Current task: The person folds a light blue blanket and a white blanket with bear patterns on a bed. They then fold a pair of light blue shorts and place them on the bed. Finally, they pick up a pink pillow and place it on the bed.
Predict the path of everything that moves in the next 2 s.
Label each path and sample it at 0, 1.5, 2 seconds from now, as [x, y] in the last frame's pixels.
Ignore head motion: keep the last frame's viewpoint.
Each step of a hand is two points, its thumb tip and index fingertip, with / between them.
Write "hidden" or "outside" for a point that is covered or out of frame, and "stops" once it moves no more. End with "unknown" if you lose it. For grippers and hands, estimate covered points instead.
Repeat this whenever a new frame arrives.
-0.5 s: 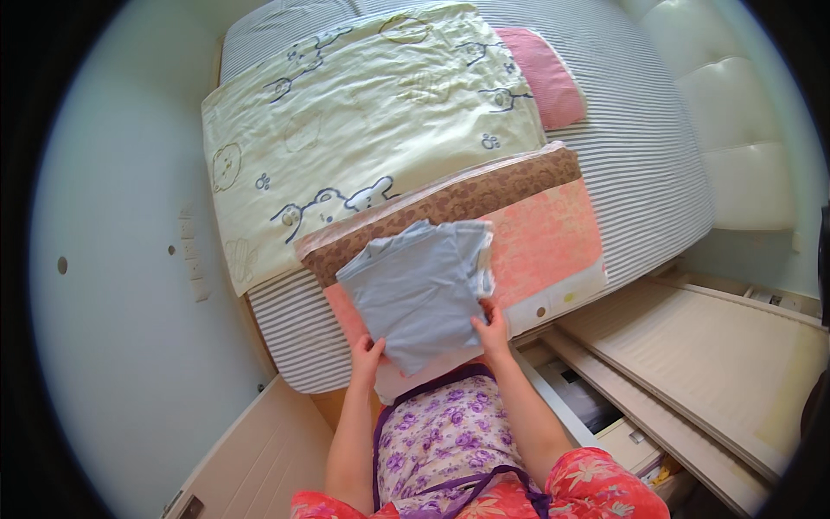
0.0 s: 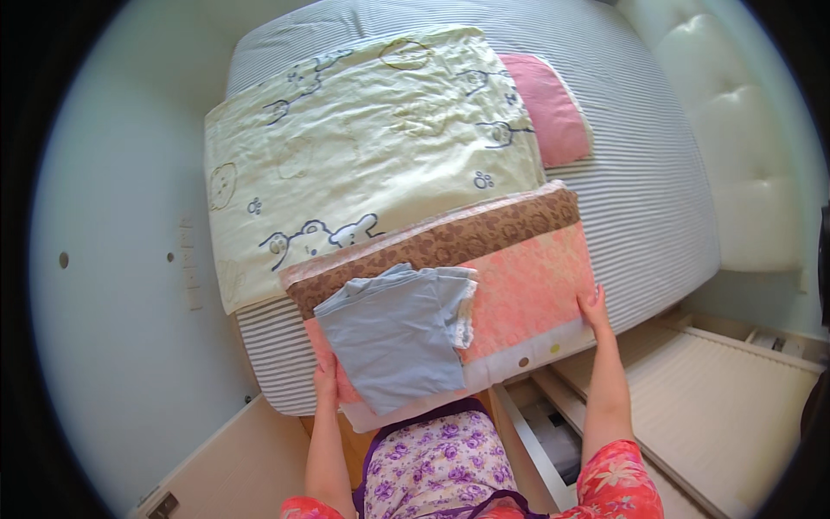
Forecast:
folded pink, brown and polka-dot blanket: [480, 288] [364, 134] [364, 134]
cream blanket with bear patterns: [363, 147] [373, 233] [369, 233]
left hand: [330, 357]/[329, 356] [244, 285]/[250, 284] [247, 294]/[253, 295]
right hand: [579, 296]/[595, 284] [526, 197]/[528, 198] [528, 222]/[540, 228]

